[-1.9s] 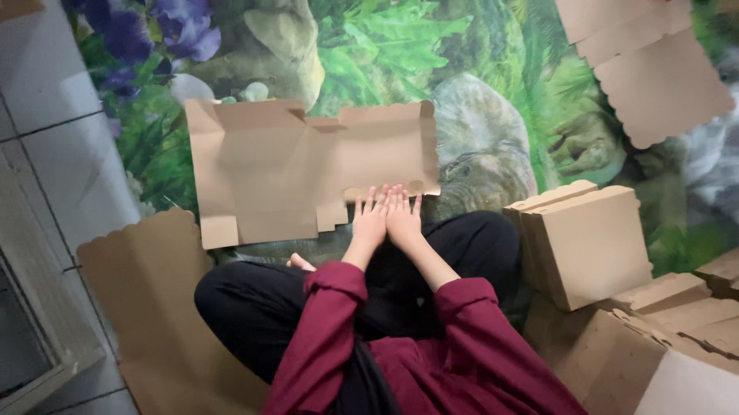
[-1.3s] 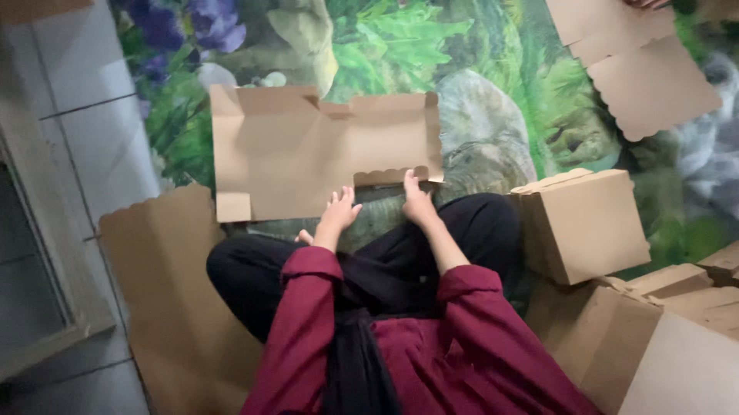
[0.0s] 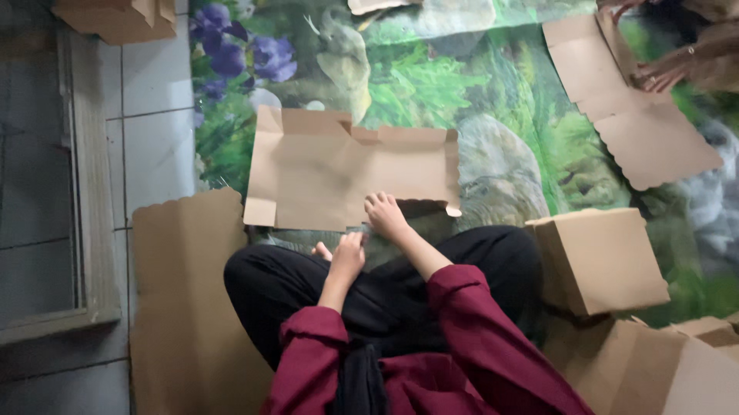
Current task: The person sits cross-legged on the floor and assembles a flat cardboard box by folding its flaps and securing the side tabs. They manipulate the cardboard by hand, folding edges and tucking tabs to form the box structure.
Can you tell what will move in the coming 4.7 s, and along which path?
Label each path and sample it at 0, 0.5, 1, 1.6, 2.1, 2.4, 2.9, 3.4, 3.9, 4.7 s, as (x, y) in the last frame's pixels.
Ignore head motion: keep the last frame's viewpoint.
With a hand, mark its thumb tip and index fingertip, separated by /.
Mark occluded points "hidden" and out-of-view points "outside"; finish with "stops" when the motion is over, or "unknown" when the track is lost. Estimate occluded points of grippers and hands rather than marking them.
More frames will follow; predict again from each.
brown cardboard box blank with scalloped lid: (354, 173) (348, 170) (358, 175) (360, 174) (392, 161) (419, 156) (421, 158) (422, 159) (431, 178) (429, 162)
left hand: (359, 248)/(363, 237) (347, 231)/(344, 215) (373, 226)/(377, 207) (369, 225)/(377, 201) (301, 194)/(314, 179) (295, 203)/(308, 190) (370, 227)/(373, 216) (373, 250)/(366, 210) (365, 240)/(365, 223) (376, 238)/(378, 211)
right hand: (369, 217)/(367, 207) (368, 215)/(364, 207) (377, 200)/(382, 199) (386, 223)/(379, 200) (427, 205)/(413, 189) (415, 211)/(400, 199) (407, 226)/(387, 205) (403, 221)/(394, 210) (412, 224)/(401, 217) (399, 193)/(396, 192)

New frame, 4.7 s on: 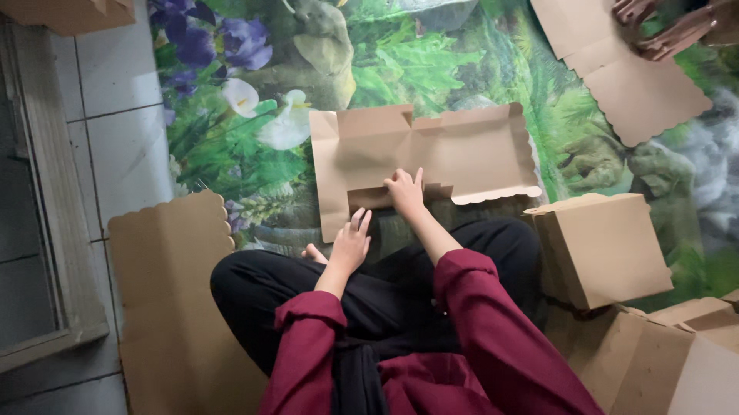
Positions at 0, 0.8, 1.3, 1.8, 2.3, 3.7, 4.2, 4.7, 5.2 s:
brown cardboard box blank with scalloped lid: (420, 156) (420, 155) (420, 154) (419, 153) (419, 153) (423, 157) (405, 148) (401, 144) (365, 140)
left hand: (368, 239)/(368, 211) (373, 231)/(371, 203) (372, 232)/(370, 202) (371, 232)/(370, 202) (366, 239)/(363, 215) (390, 260)/(384, 257) (400, 269)/(396, 260) (352, 222)/(351, 228) (325, 221)/(310, 224)
right hand: (391, 189)/(387, 188) (393, 194)/(388, 187) (401, 221)/(390, 200) (417, 223)/(407, 198) (412, 222)/(406, 198) (371, 214)/(412, 206) (373, 208)/(415, 194) (398, 209)/(418, 186) (404, 202)/(410, 183)

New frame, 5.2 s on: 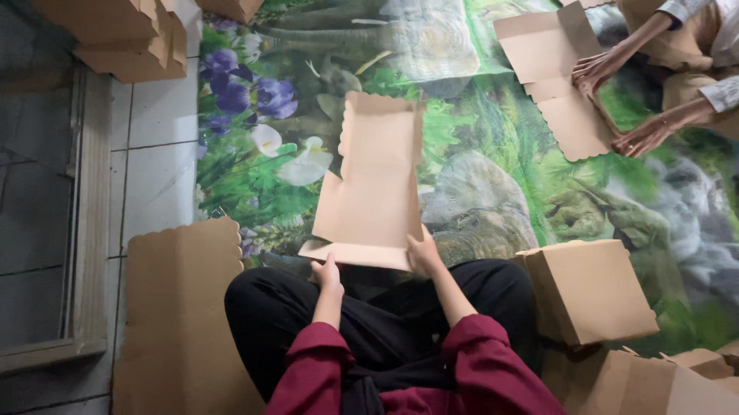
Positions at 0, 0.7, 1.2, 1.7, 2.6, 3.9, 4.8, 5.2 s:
brown cardboard box blank with scalloped lid: (374, 180) (381, 178) (395, 177) (395, 177) (381, 181) (372, 185) stops
left hand: (333, 252)/(318, 255) (344, 259)/(339, 257) (382, 270)/(360, 256) (369, 249)/(364, 246) (361, 252)/(356, 250) (365, 259)/(358, 254) (372, 270)/(377, 254) (372, 265)/(371, 248)
right hand: (406, 236)/(413, 220) (428, 236)/(437, 224) (377, 274)/(377, 263) (379, 271)/(377, 268) (380, 230)/(386, 232) (373, 256)/(369, 245) (382, 256)/(384, 257) (382, 257)/(384, 257)

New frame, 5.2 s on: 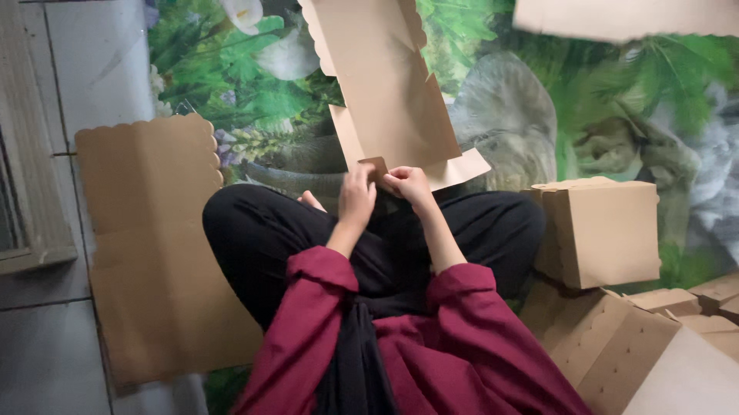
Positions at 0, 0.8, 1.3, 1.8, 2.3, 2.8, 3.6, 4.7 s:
left hand: (373, 186)/(374, 167) (391, 181)/(396, 170) (391, 179)/(395, 170) (384, 175)/(392, 165) (378, 176)/(384, 168) (367, 179)/(357, 173) (374, 178)/(364, 175) (370, 174)/(348, 177)
right hand: (384, 176)/(386, 176) (402, 187)/(404, 181) (402, 180)/(405, 178) (403, 179)/(405, 176) (394, 184)/(394, 177) (388, 176)/(389, 169) (377, 175)/(376, 170) (370, 177)/(373, 173)

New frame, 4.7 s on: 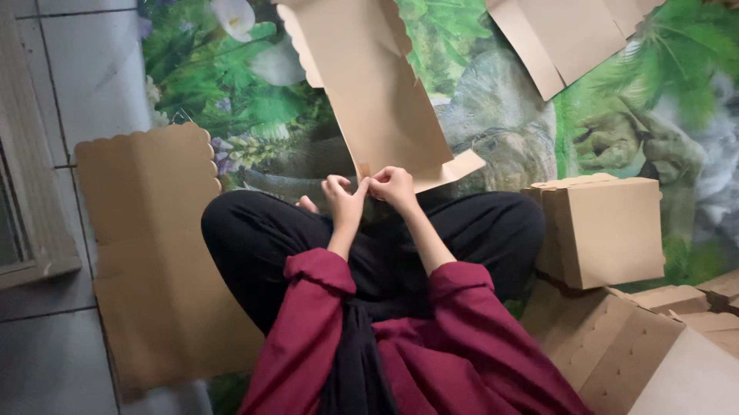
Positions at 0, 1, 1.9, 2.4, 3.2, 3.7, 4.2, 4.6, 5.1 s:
left hand: (367, 180)/(345, 184) (351, 184)/(347, 186) (345, 182)/(340, 182) (349, 184)/(331, 161) (420, 217)/(426, 197) (412, 184)/(411, 178) (389, 185)/(386, 178) (394, 183)/(390, 182) (388, 176)/(376, 176)
right hand: (367, 183)/(371, 180) (352, 180)/(355, 175) (369, 174)/(359, 167) (414, 179)/(430, 164) (437, 174)/(439, 165) (428, 168)/(431, 164) (407, 180)/(408, 169) (400, 181)/(406, 168) (423, 171)/(431, 158)

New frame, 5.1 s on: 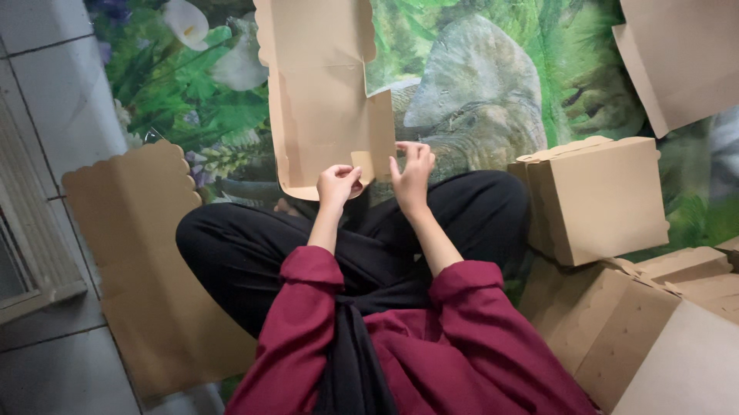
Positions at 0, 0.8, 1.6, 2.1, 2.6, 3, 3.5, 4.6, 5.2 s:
left hand: (360, 169)/(350, 169) (371, 177)/(361, 170) (363, 173)/(359, 177) (360, 173)/(354, 177) (363, 168)/(363, 171) (368, 170)/(368, 173) (362, 171)/(365, 170) (363, 179)/(363, 171) (377, 170)/(368, 165)
right hand: (392, 160)/(397, 146) (372, 176)/(367, 164) (365, 176)/(366, 168) (374, 163)/(375, 160) (373, 171)/(385, 161) (366, 173)/(378, 163) (364, 175)/(374, 165) (366, 176)/(377, 167) (377, 163)/(386, 166)

